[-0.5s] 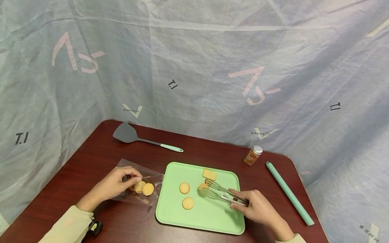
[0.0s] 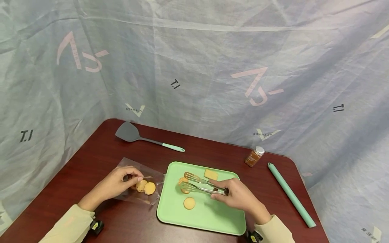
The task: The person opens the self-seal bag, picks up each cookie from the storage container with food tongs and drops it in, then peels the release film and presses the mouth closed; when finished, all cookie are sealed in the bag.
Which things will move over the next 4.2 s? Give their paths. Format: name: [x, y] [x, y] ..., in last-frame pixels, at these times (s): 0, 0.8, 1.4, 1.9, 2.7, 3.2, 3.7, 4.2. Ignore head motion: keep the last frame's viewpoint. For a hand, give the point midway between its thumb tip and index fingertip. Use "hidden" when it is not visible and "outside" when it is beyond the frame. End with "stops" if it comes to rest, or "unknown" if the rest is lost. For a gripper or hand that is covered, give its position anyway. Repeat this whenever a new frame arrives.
metal food tongs: [204, 186] [169, 191] [161, 187] [159, 183] [177, 184] [220, 188] [235, 190] [233, 188]
round cookie: [184, 182] [149, 190] [142, 187] [142, 182] hidden hidden hidden hidden
right hand: [211, 190] [178, 194] [169, 189] [168, 186] [184, 185] [225, 190] [239, 194] [237, 191]

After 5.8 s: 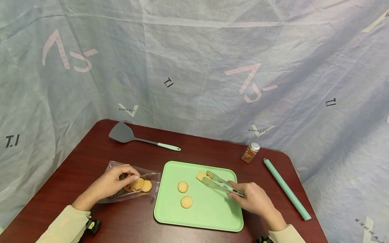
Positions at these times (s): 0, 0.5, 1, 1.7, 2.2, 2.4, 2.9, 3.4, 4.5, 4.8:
metal food tongs: [226, 186] [206, 187] [178, 187] [177, 185] [169, 185] [169, 186] [179, 183] [171, 187] [208, 195] [210, 202]
rectangular yellow cracker: [204, 178] [183, 181] [153, 184] [152, 183] [144, 183] [143, 185] [145, 190] stops
right hand: [230, 189] [212, 190] [186, 191] [185, 188] [177, 188] [176, 191] [185, 188] [178, 190] [212, 197] [215, 204]

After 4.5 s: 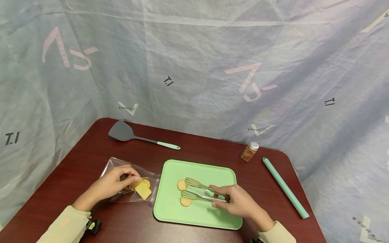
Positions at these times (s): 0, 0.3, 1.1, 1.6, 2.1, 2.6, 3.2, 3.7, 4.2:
metal food tongs: [207, 193] [209, 200] [218, 189] [221, 188] [221, 189] [221, 189] [220, 190] [203, 188] [173, 186]
round cookie: [186, 200] [186, 200] [198, 185] [199, 184] [199, 184] [199, 184] [198, 184] [181, 184] [152, 183]
right hand: [212, 195] [215, 203] [223, 193] [226, 192] [226, 193] [226, 193] [224, 193] [209, 192] [180, 190]

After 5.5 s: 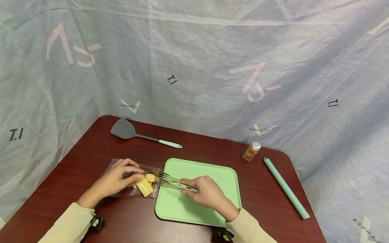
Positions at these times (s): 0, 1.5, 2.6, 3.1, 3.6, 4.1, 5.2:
metal food tongs: [179, 184] [207, 189] [204, 187] [182, 186] [169, 183] [168, 184] [172, 184]
round cookie: [184, 184] [184, 184] [184, 181] [162, 183] [148, 181] [147, 181] [144, 181]
right hand: [183, 187] [212, 192] [209, 189] [190, 189] [176, 187] [174, 187] [178, 187]

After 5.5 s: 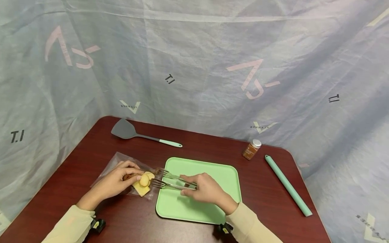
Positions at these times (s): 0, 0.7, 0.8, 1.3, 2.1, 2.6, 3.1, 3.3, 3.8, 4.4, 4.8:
metal food tongs: [176, 182] [249, 184] [257, 190] [262, 202] [262, 205] stops
left hand: [144, 176] [145, 175] [144, 176] [144, 176] [145, 176] [144, 176] [144, 175] [145, 173] [158, 164] [158, 169] [155, 165]
right hand: [183, 184] [253, 187] [259, 189] [265, 197] [255, 189] [186, 189] [146, 200] [146, 198] [147, 201] [148, 203] [157, 180]

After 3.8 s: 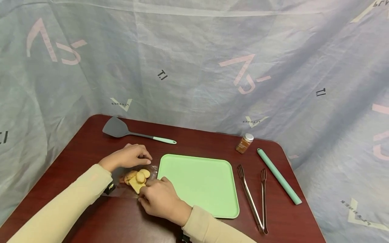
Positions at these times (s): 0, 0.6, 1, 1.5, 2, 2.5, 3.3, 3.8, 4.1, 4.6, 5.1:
clear self-seal bag: [128, 178] [128, 180] [127, 181] [127, 180] [127, 180] [128, 180] [129, 179] [133, 186] stops
rectangular yellow cracker: [137, 185] [137, 185] [137, 186] [138, 185] [139, 185] [139, 186] [139, 187] [143, 195] stops
round cookie: [145, 173] [145, 173] [142, 171] [143, 170] [144, 171] [145, 172] [145, 173] [147, 180] stops
round cookie: [140, 177] [140, 177] [140, 178] [140, 177] [141, 177] [141, 178] [140, 181] [143, 189] stops
thin clear release film strip: hidden hidden hidden hidden hidden [152, 165] [153, 214] [153, 223] [164, 225] [183, 229] [208, 229]
right hand: [143, 199] [144, 201] [152, 177] [153, 165] [153, 163] [159, 166] [165, 231] outside unknown

